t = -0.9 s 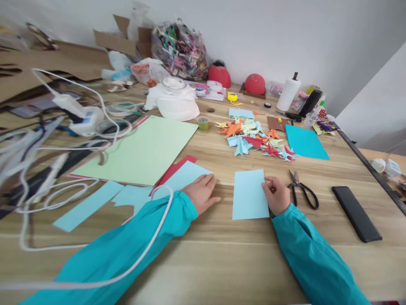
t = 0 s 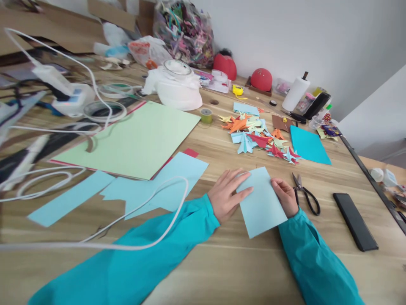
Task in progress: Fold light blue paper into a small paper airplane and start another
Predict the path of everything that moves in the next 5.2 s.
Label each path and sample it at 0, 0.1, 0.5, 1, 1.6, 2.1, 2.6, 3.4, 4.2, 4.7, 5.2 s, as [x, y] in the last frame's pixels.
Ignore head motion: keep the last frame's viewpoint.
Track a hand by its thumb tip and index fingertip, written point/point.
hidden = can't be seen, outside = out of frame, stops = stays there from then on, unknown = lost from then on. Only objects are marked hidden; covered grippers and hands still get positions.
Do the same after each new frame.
small light blue paper rectangle: [261, 202] [260, 204] [246, 186] [247, 187] [249, 193] [247, 192] [245, 201] [248, 201] [247, 200] [244, 200] [244, 200]
left hand: [239, 198]/[253, 189] [238, 194]/[249, 190] [231, 185]/[234, 187] [234, 198]/[238, 196] [232, 191]/[232, 193] [229, 190]/[229, 194] [236, 210]/[248, 203] [253, 235]/[249, 202] [246, 233]/[246, 202] [252, 231]/[246, 202] [252, 231]/[246, 201]
right hand: [272, 182]/[269, 183] [271, 181]/[268, 182] [259, 207]/[258, 186] [262, 201]/[256, 201] [260, 196]/[265, 191] [266, 197]/[272, 183] [264, 199]/[268, 190] stops

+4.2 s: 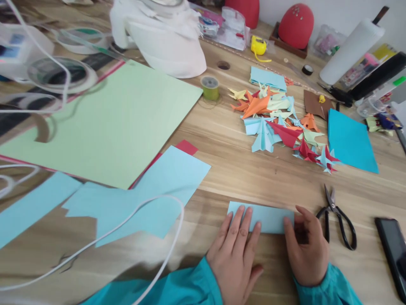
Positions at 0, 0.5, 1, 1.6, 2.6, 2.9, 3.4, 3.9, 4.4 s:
left hand: [257, 260]/[261, 222] [264, 262]/[260, 222] stops
right hand: [287, 220]/[296, 208] [286, 220]/[296, 207] [286, 219]/[292, 209] [284, 217]/[291, 224] [285, 218]/[286, 218] [285, 220]/[283, 220] [277, 226]/[280, 217] [271, 229]/[278, 217] [270, 232]/[279, 219]

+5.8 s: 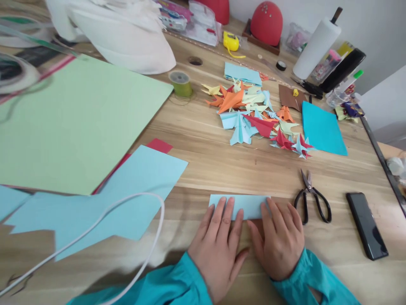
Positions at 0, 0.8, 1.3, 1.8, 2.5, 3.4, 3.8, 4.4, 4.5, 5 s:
left hand: [252, 246]/[242, 212] [251, 248]/[242, 211] [251, 247]/[242, 211] [250, 246]/[242, 211] [250, 246]/[242, 211] [254, 248]/[247, 211] [264, 247]/[258, 206] [266, 248]/[261, 207] [266, 248]/[260, 208] [258, 246]/[260, 208]
right hand: [251, 221]/[260, 206] [254, 219]/[260, 205] [266, 211]/[267, 200] [266, 212]/[267, 200] [266, 211]/[268, 197] [263, 211]/[266, 198] [266, 206]/[266, 199] [265, 208]/[266, 201] [265, 208]/[266, 200] [261, 216]/[265, 201]

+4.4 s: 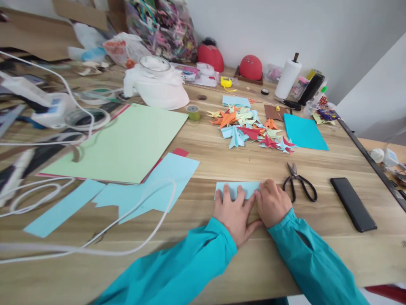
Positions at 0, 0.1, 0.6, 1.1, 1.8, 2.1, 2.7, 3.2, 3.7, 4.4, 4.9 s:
small light blue paper rectangle: [239, 190] [239, 190] [239, 191] [238, 191] [240, 190] [240, 190] [241, 183] [240, 178] [239, 179] stops
left hand: [261, 222]/[255, 192] [261, 221]/[255, 193] [255, 222]/[254, 193] [254, 223]/[255, 192] [255, 225]/[249, 193] [245, 226]/[236, 193] [228, 208]/[219, 182] [246, 210]/[244, 184] [248, 210]/[244, 184] [240, 192]/[242, 188] [242, 191]/[240, 193]
right hand: [257, 191]/[260, 189] [257, 191]/[260, 187] [255, 196]/[258, 187] [253, 200]/[257, 189] [255, 197]/[259, 188] [255, 197]/[258, 188] [254, 191]/[259, 182] [240, 196]/[241, 191] [256, 189]/[256, 195] [249, 192]/[246, 186] [245, 190]/[240, 192]

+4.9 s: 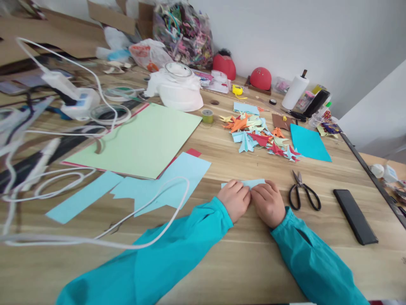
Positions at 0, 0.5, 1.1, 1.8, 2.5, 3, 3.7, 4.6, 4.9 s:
small light blue paper rectangle: [246, 184] [248, 182] [250, 187] [251, 184] [246, 186] [249, 186] [247, 179] [254, 187] [254, 191]
left hand: [250, 194]/[247, 196] [239, 183]/[239, 185] [249, 193]/[250, 195] [243, 187]/[244, 190] [253, 196]/[251, 196] [243, 187]/[244, 188] [229, 175]/[234, 174] [251, 197]/[259, 193] [250, 197]/[259, 192]
right hand: [254, 194]/[248, 195] [269, 188]/[262, 186] [258, 195]/[251, 193] [270, 188]/[266, 188] [257, 197]/[251, 199] [265, 192]/[260, 192] [269, 188]/[266, 188] [256, 197]/[252, 196] [257, 200]/[252, 198]

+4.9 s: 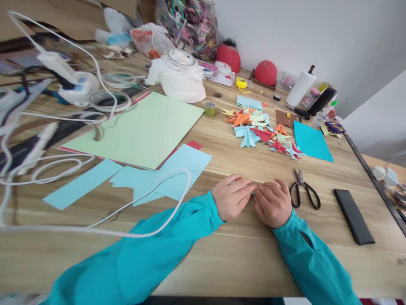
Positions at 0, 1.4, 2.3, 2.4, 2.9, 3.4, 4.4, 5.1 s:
small light blue paper rectangle: [254, 186] [257, 174] [254, 198] [257, 199] [258, 206] [257, 203] [252, 181] [252, 199]
left hand: [250, 193]/[260, 188] [228, 167]/[233, 167] [256, 200]/[261, 187] [260, 208]/[264, 189] [262, 208]/[264, 189] [259, 203]/[263, 188] [238, 178]/[243, 178] [247, 184]/[246, 180]
right hand: [257, 196]/[252, 193] [273, 186]/[268, 183] [262, 192]/[258, 188] [263, 194]/[261, 187] [258, 199]/[262, 185] [262, 195]/[264, 184] [270, 188]/[273, 190] [269, 189]/[270, 187]

